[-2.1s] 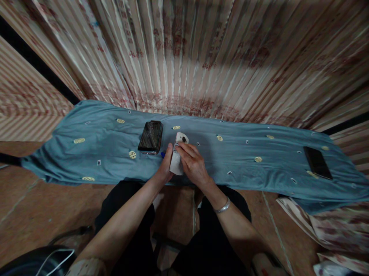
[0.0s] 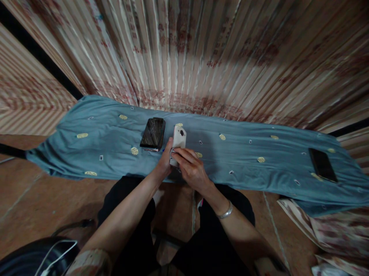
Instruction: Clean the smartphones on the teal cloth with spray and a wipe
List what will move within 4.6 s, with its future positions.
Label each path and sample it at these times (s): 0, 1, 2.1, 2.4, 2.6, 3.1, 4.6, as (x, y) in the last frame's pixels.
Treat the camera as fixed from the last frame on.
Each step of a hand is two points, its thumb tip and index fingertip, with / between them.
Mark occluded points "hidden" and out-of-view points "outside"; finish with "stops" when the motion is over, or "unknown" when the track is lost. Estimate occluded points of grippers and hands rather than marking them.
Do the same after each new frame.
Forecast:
small white wipe: (172, 153) (170, 158) (173, 154) (175, 152) (177, 150) (180, 147) hidden
left hand: (174, 136)/(182, 142) (167, 140)/(181, 138) (167, 137)/(181, 139) (169, 139)/(182, 139) (172, 138)/(182, 139) (174, 141)/(184, 145) (175, 139)/(185, 141)
right hand: (178, 161)/(166, 154) (176, 165)/(165, 159) (178, 161)/(167, 155) (180, 160)/(169, 153) (181, 159)/(170, 152) (184, 156)/(174, 149) (189, 151)/(181, 143)

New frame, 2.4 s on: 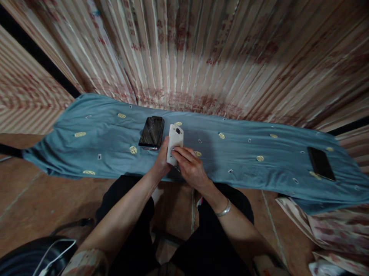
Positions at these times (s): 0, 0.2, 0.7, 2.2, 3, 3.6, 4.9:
right hand: (179, 159)/(167, 152) (180, 158)/(169, 151) (183, 155)/(173, 148) (188, 150)/(179, 142) (191, 150)/(182, 141) (187, 154)/(178, 146) (184, 156)/(173, 149)

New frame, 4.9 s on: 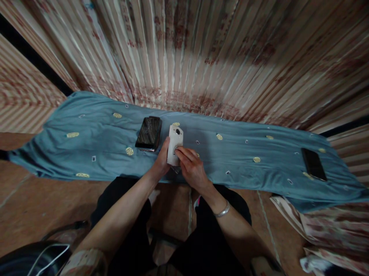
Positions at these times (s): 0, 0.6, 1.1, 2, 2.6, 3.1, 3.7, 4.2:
white smartphone: (175, 146) (173, 145) (170, 142) (172, 143) (171, 143) (170, 142) (169, 143) (166, 140)
small white wipe: (176, 151) (178, 149) (176, 153) (175, 154) hidden hidden (166, 158) (171, 158)
left hand: (169, 135)/(178, 142) (166, 137)/(177, 137) (160, 134)/(175, 136) (163, 136)/(176, 137) (165, 134)/(176, 140) (163, 134)/(176, 141) (159, 136)/(174, 141) (156, 132)/(170, 136)
right hand: (182, 157)/(171, 151) (184, 156)/(173, 148) (182, 158)/(171, 152) (180, 160)/(170, 153) (178, 161)/(165, 154) (176, 162)/(163, 156) (170, 163)/(160, 158) (174, 160)/(166, 156)

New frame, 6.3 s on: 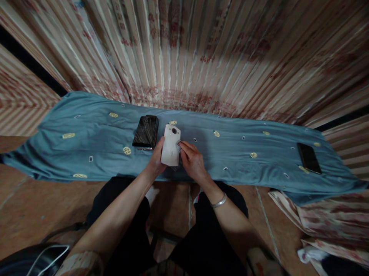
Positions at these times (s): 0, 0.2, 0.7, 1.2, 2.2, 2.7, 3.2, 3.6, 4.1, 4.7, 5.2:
white smartphone: (171, 145) (172, 146) (174, 148) (175, 150) (177, 154) stops
small white wipe: (179, 146) (180, 145) (183, 142) (185, 140) (187, 136) (182, 133) (176, 134) (174, 135) (172, 136) (177, 134) (180, 133)
left hand: (164, 137)/(174, 137) (165, 138)/(176, 138) (167, 140)/(180, 139) (169, 140)/(180, 140) (174, 144)/(184, 146) (174, 144)/(187, 146) (173, 144)/(183, 144) (174, 142)/(180, 145) (173, 141)/(179, 142) (176, 143)/(180, 152) (174, 142)/(183, 150)
right hand: (181, 149)/(174, 144) (182, 149)/(175, 143) (185, 147)/(178, 141) (186, 146)/(180, 139) (189, 141)/(183, 136) (186, 137)/(178, 131) (180, 140)/(170, 133) (179, 141)/(169, 135) (176, 145)/(166, 138) (182, 143)/(173, 132) (184, 140)/(177, 130)

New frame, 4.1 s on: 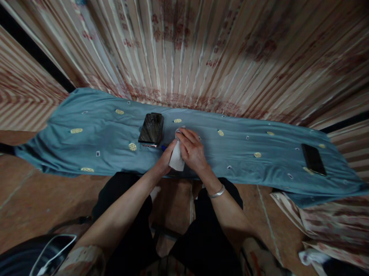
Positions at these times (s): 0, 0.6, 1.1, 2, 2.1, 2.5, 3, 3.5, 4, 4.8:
white smartphone: (179, 150) (181, 150) (181, 151) (175, 144) (174, 143) (172, 141) (169, 139) (167, 138) (168, 138) (175, 140)
small white wipe: (177, 133) (182, 131) (185, 130) (184, 134) (183, 135) (180, 138) (176, 145) (174, 152) (167, 157) (170, 148)
left hand: (178, 138)/(184, 139) (181, 140)/(185, 149) (179, 139)/(188, 148) (170, 133)/(179, 132) (168, 132)/(178, 131) (166, 130)/(175, 131) (162, 128)/(170, 134) (157, 128)/(170, 130) (159, 129)/(174, 134) unknown
right hand: (182, 142)/(172, 134) (187, 140)/(178, 129) (189, 137)/(182, 128) (186, 139)/(180, 132) (185, 140)/(179, 133) (183, 142)/(176, 136) (181, 150)/(171, 144) (180, 157)/(168, 151) (172, 161)/(162, 155) (175, 153)/(165, 147)

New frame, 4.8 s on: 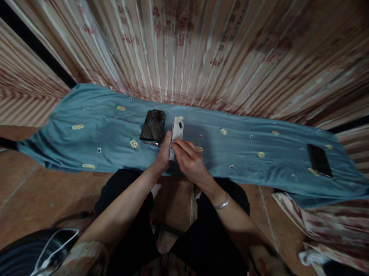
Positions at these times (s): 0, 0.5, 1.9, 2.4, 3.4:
small white wipe: (172, 146) hidden (191, 137) (178, 141) (175, 141)
right hand: (176, 151)/(167, 144) (177, 145)/(180, 133) (187, 142)/(185, 136) (183, 148)/(174, 139) (181, 150)/(172, 138)

